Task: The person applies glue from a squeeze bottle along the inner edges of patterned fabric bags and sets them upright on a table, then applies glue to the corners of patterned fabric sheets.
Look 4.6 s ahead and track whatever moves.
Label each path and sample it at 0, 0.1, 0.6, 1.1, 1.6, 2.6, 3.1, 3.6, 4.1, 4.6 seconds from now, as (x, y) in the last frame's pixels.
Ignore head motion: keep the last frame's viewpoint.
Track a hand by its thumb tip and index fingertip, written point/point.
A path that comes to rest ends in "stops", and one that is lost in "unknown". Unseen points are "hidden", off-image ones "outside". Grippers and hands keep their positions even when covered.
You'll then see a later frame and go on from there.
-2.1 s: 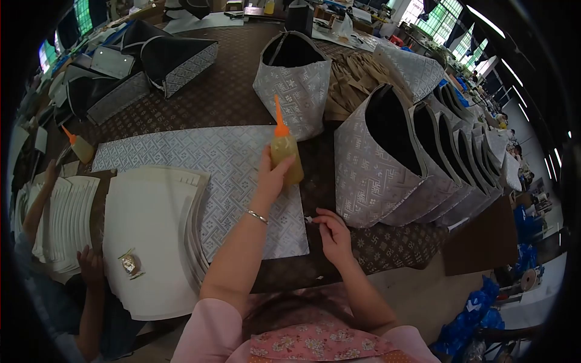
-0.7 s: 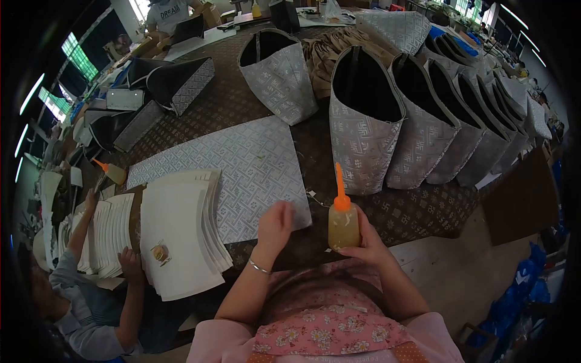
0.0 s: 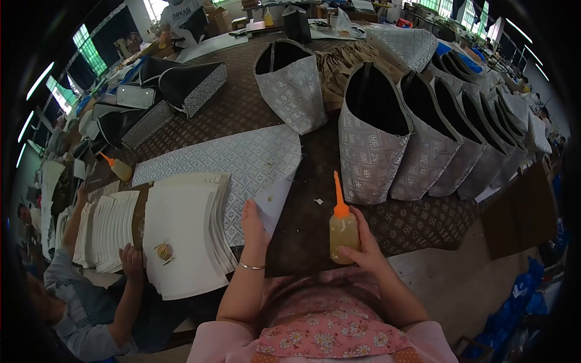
glue squeeze bottle with orange nozzle: (343, 231) (326, 236) (295, 230) (290, 233) (287, 239) (289, 236) (290, 230) (286, 245) (292, 249) (302, 259)
left hand: (256, 202)/(259, 196) (243, 201)/(255, 192) (242, 199)/(256, 192) (249, 199)/(251, 194) (251, 200)/(252, 198) (249, 198)/(251, 201) (252, 198)/(253, 202) (257, 200)/(261, 196) (262, 200)/(260, 197) (255, 197)/(256, 196)
right hand: (339, 250)/(351, 208) (326, 253)/(335, 211) (297, 249)/(294, 213) (282, 237)/(284, 210) (280, 243)/(274, 213) (286, 239)/(272, 209) (289, 235)/(276, 207) (273, 239)/(274, 209) (283, 233)/(276, 215) (302, 239)/(285, 222)

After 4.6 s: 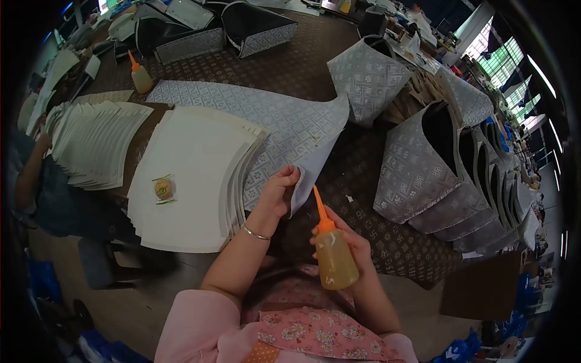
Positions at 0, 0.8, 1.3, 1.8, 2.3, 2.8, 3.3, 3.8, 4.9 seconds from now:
glue squeeze bottle with orange nozzle: (333, 252) (319, 235) (340, 250) (320, 225) (315, 235) (314, 236) (323, 226) (331, 224) (321, 218)
right hand: (345, 234)/(325, 208) (326, 213)/(308, 197) (346, 222)/(319, 220) (319, 211)/(319, 187) (308, 223)/(320, 195) (298, 226)/(319, 187) (312, 211)/(323, 175) (312, 211)/(325, 172) (311, 217)/(320, 182)

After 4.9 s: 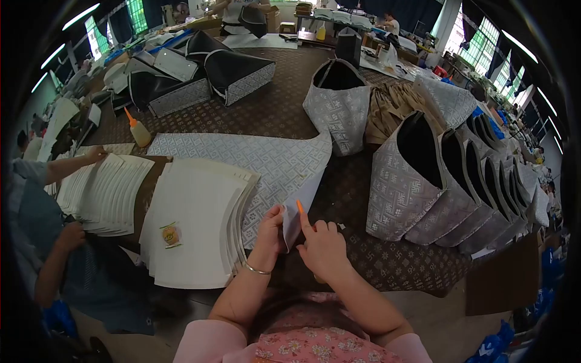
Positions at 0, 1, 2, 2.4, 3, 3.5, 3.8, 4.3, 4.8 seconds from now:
glue squeeze bottle with orange nozzle: (311, 249) (343, 255) (355, 278) (360, 288) (355, 298) (359, 301) (353, 292) (355, 284) (361, 292)
silver patterned fabric sheet: (260, 167) (263, 175) (270, 176) stops
left hand: (285, 213)/(286, 203) (324, 249)/(331, 243) (357, 303)/(351, 268) (361, 310)/(356, 275) (352, 312)/(356, 285) (354, 313)/(361, 291) (347, 302)/(356, 286) (356, 303)/(352, 270) (361, 318)/(360, 274)
right hand: (302, 248)/(305, 216) (347, 251)/(364, 220) (396, 248)/(391, 239) (395, 249)/(389, 252) (399, 250)/(382, 257) (400, 255)/(389, 256) (400, 256)/(390, 255) (395, 252)/(390, 246) (400, 252)/(391, 252)

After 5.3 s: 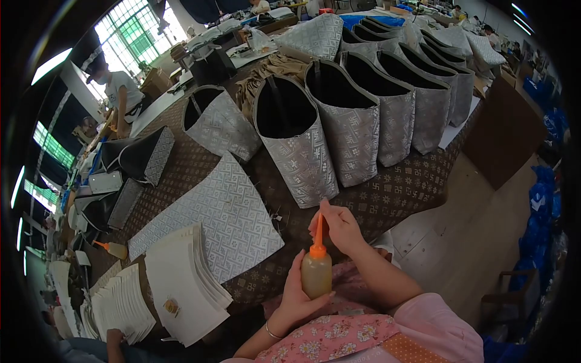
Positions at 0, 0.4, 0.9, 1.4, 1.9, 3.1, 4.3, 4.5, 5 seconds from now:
glue squeeze bottle with orange nozzle: (317, 270) (311, 272) (309, 271) (233, 274) (239, 273) (238, 272) (212, 250) (222, 211) (275, 200)
left hand: (330, 295)/(303, 253) (326, 299)/(300, 252) (318, 300)/(296, 254) (253, 284)/(213, 268) (253, 280)/(217, 270) (252, 280)/(217, 269) (234, 259)/(197, 251) (251, 219)/(203, 209) (280, 239)/(262, 221)
right hand: (322, 204)/(308, 228) (333, 194)/(305, 215) (326, 207)/(317, 215) (261, 220)/(258, 212) (227, 204)/(237, 192) (230, 203)/(235, 194) (288, 280)/(279, 254) (306, 278)/(295, 256) (342, 233)/(345, 217)

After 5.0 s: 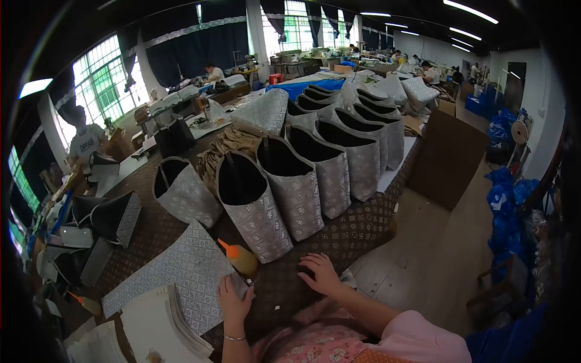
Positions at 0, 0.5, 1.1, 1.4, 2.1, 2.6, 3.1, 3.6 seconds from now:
left hand: (249, 290)/(231, 276) (248, 304)/(234, 293) (246, 303)/(231, 291) (244, 305)/(229, 291) (246, 312)/(234, 295) (242, 309)/(233, 296) (214, 317)/(206, 309) (210, 316)/(203, 310)
right hand: (302, 277)/(301, 264) (302, 276)/(301, 266) (300, 278)/(294, 266) (293, 273)/(287, 260) (296, 273)/(290, 258) (315, 281)/(309, 264) stops

